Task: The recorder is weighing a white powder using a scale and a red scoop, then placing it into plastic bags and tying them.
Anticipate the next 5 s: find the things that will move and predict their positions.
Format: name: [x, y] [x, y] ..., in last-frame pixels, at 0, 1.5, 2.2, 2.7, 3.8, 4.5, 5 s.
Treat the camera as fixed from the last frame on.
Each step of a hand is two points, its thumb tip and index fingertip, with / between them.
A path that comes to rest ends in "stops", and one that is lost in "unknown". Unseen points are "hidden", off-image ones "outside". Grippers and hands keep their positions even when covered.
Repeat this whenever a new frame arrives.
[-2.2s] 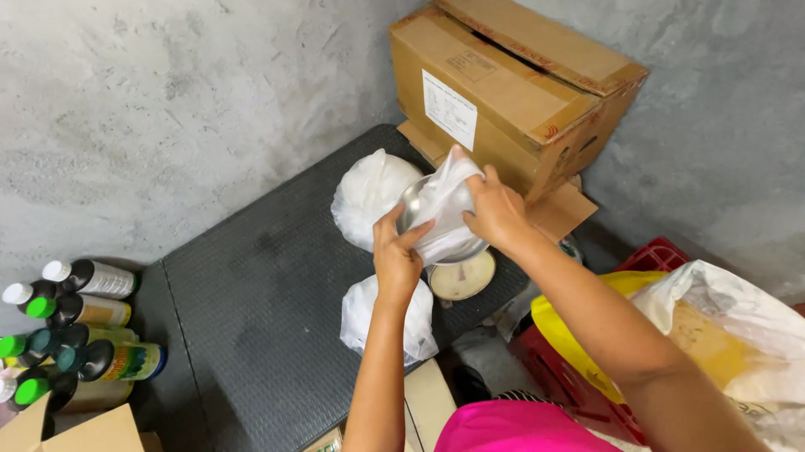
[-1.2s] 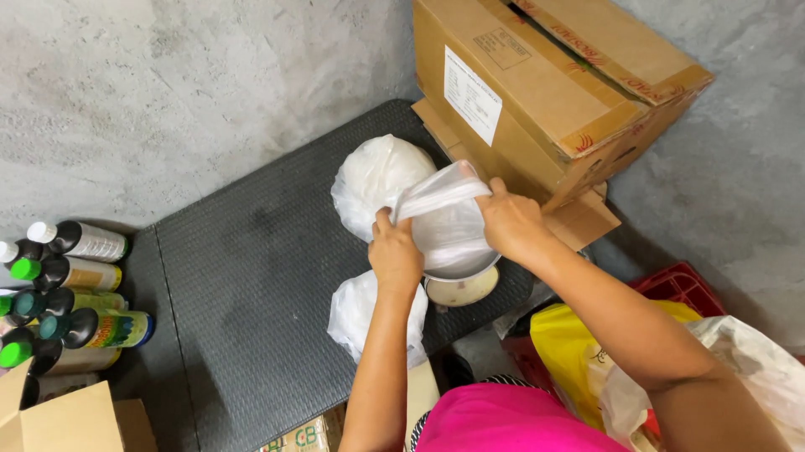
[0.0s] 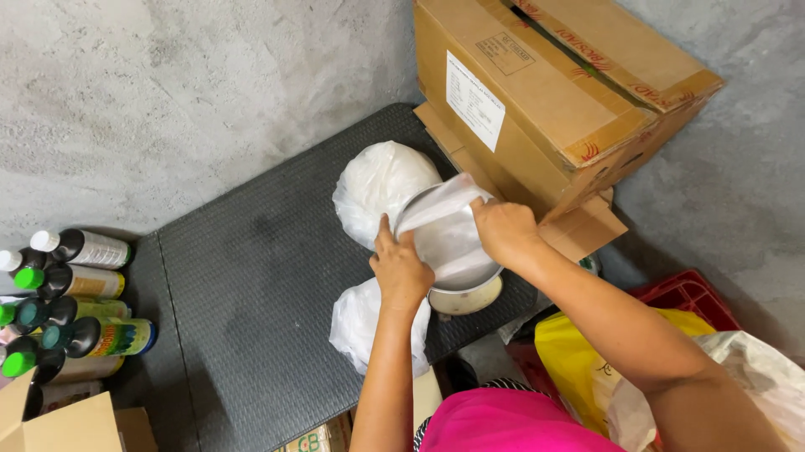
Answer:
red plastic scoop: hidden hidden hidden outside outside [664, 381] [695, 383]
left hand: [416, 264]/[409, 231] [418, 276]/[413, 230] [455, 304]/[436, 246] [452, 384]/[424, 321] [579, 429]/[579, 368] [644, 381]/[619, 341] [635, 382]/[625, 345]
right hand: [491, 222]/[484, 213] [486, 263]/[474, 224] [480, 268]/[471, 220] [468, 387]/[457, 318] outside/[743, 416] [656, 420]/[657, 377] [691, 415]/[700, 392]

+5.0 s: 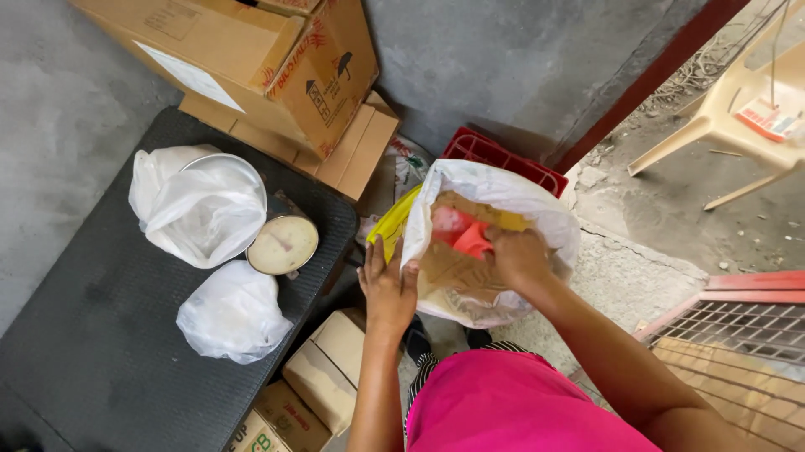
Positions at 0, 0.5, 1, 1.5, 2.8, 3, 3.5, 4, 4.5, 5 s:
red plastic scoop: [465, 234] [468, 239] [452, 224] [443, 230] [450, 253] [355, 271] [197, 271] [178, 253] [179, 268] [306, 250]
left hand: [414, 263]/[399, 240] [407, 271]/[401, 247] [407, 270]/[399, 249] [406, 263]/[401, 245] [333, 278]/[316, 262] [273, 304]/[250, 291] [232, 295]/[202, 284] [230, 300]/[198, 287] [224, 313]/[179, 300] [320, 299]/[275, 274]
right hand: [485, 258]/[484, 236] [486, 247]/[488, 240] [463, 235]/[470, 230] [462, 235]/[461, 232] [490, 249]/[495, 234] [398, 258]/[402, 237] [236, 260]/[233, 235] [210, 258]/[218, 256] [236, 265]/[241, 247] [355, 246]/[366, 234]

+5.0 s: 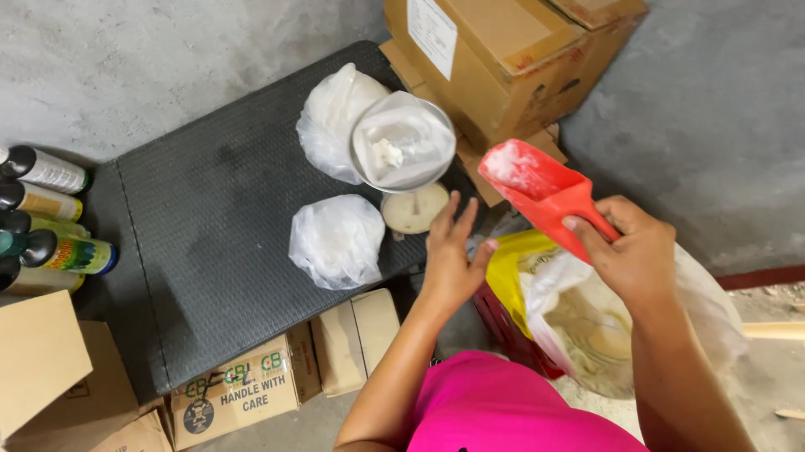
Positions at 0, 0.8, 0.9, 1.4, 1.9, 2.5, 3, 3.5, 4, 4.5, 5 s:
red plastic scoop: [547, 196] [694, 293] [658, 301] [602, 253] [583, 255] [565, 258] [549, 255] [558, 261] [650, 320] [582, 221] [421, 138]
left hand: [491, 242]/[470, 199] [556, 269]/[534, 236] [555, 268]/[539, 236] [548, 264]/[549, 245] [547, 259]/[547, 243] [547, 256]/[542, 245] [545, 254]/[540, 244] [545, 254]/[541, 241] [536, 248]/[533, 230] [431, 203]/[417, 176] [378, 184]/[364, 160]
right hand: [571, 219]/[587, 214] [727, 325]/[739, 326] [685, 334]/[700, 325] [591, 268]/[593, 263] [591, 272]/[591, 271] [583, 270]/[581, 265] [558, 267]/[564, 255] [569, 273]/[573, 259] [692, 349]/[699, 337] [627, 239]/[641, 226] [437, 144]/[440, 127]

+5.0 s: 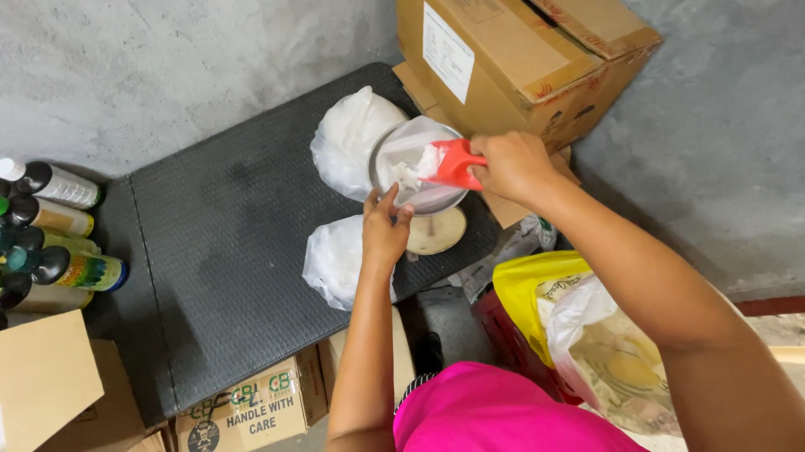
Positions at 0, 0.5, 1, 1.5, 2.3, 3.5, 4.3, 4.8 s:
red plastic scoop: [455, 164] [447, 161] [491, 169] [670, 238] [621, 275] [564, 277] [635, 323] [673, 320]
left hand: [408, 206]/[395, 183] [415, 215]/[405, 197] [424, 210]/[407, 179] [550, 251]/[552, 217] [567, 288]/[563, 275] [565, 282]/[561, 273] [572, 283]/[566, 269] [552, 265]/[550, 246]
right hand: [472, 171]/[475, 154] [457, 172]/[463, 176] [521, 191]/[531, 177] [710, 276]/[726, 277] [612, 294]/[614, 288] [580, 290]/[578, 282] [659, 347]/[668, 337] [722, 350]/[726, 339]

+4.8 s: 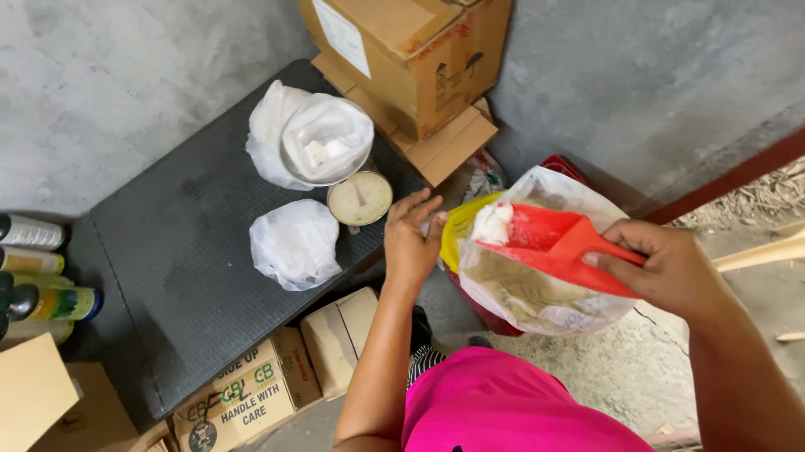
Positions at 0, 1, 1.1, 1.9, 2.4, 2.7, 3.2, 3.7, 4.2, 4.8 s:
red plastic scoop: [553, 245] [355, 138] [350, 136] [337, 130] [432, 162] [499, 186] [570, 236] [564, 259] [585, 265] [555, 249]
large white sack of powder: [547, 257] [547, 257] [547, 257] [547, 257] [547, 257] [547, 257] [547, 257] [556, 227] [572, 237] [567, 250]
left hand: [443, 218]/[438, 201] [322, 189]/[314, 171] [323, 188]/[314, 175] [312, 191]/[301, 173] [363, 200]/[360, 175] [431, 218]/[432, 194] [461, 232]/[458, 207] [478, 208]/[467, 206] [498, 222]/[491, 217] [498, 244]/[487, 231]
right hand: [595, 261]/[600, 252] [365, 136]/[369, 118] [360, 139]/[363, 124] [357, 131]/[361, 123] [455, 173]/[468, 169] [525, 200]/[536, 198] [606, 258]/[617, 256] [582, 285]/[592, 274] [599, 288]/[611, 279] [553, 268]/[573, 256]

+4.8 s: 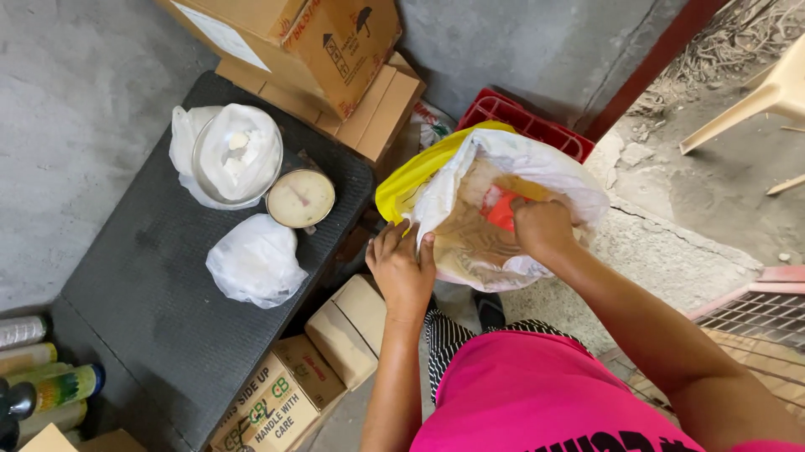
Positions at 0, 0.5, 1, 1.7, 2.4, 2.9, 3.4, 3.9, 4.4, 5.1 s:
red plastic scoop: [502, 208] [489, 208] [473, 206] [500, 229] [459, 234] [274, 171] [234, 187] [210, 190] [246, 193] [406, 194]
large white sack of powder: [508, 210] [508, 208] [504, 207] [505, 214] [504, 249] stops
left hand: [430, 235]/[416, 225] [428, 232]/[416, 223] [426, 232]/[414, 223] [422, 239]/[411, 229] [353, 255]/[345, 241] [234, 249]/[211, 235] [250, 231]/[235, 221] [231, 239]/[214, 224] [214, 263]/[184, 250] [359, 253]/[338, 224]
right hand: [505, 228]/[521, 210] [508, 217]/[510, 209] [489, 216]/[492, 207] [526, 239]/[532, 228] [504, 236]/[506, 223] [296, 166]/[305, 152] [246, 180]/[236, 167] [220, 184]/[220, 182] [272, 200]/[283, 184] [442, 213]/[459, 216]

